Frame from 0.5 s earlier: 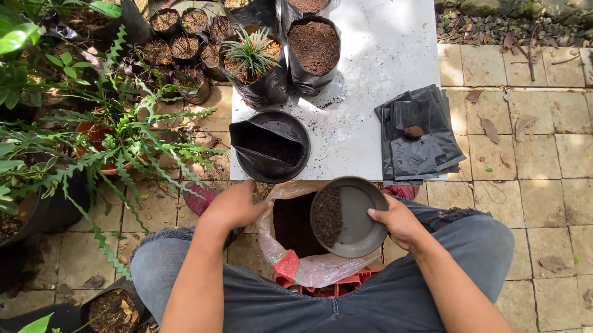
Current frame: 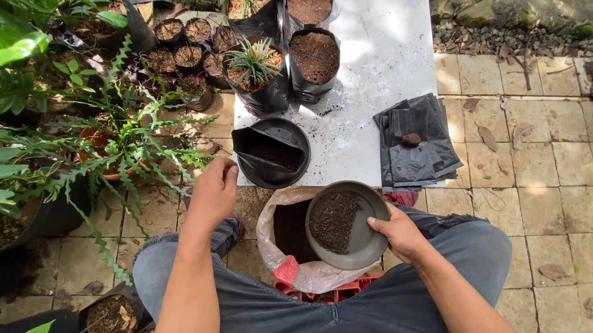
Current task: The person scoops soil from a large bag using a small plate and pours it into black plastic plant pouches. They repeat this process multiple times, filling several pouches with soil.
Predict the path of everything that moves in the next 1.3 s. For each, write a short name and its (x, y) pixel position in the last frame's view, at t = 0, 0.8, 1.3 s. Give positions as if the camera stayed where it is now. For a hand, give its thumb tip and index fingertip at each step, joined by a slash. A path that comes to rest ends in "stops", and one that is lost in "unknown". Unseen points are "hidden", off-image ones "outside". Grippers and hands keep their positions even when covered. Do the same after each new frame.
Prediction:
small round gray plate: (347, 225) (289, 107) (281, 107)
left hand: (234, 167)/(237, 168) (226, 154)/(243, 147) (237, 141)/(242, 130)
right hand: (366, 218)/(366, 201) (319, 109)/(323, 91) (315, 111)/(312, 92)

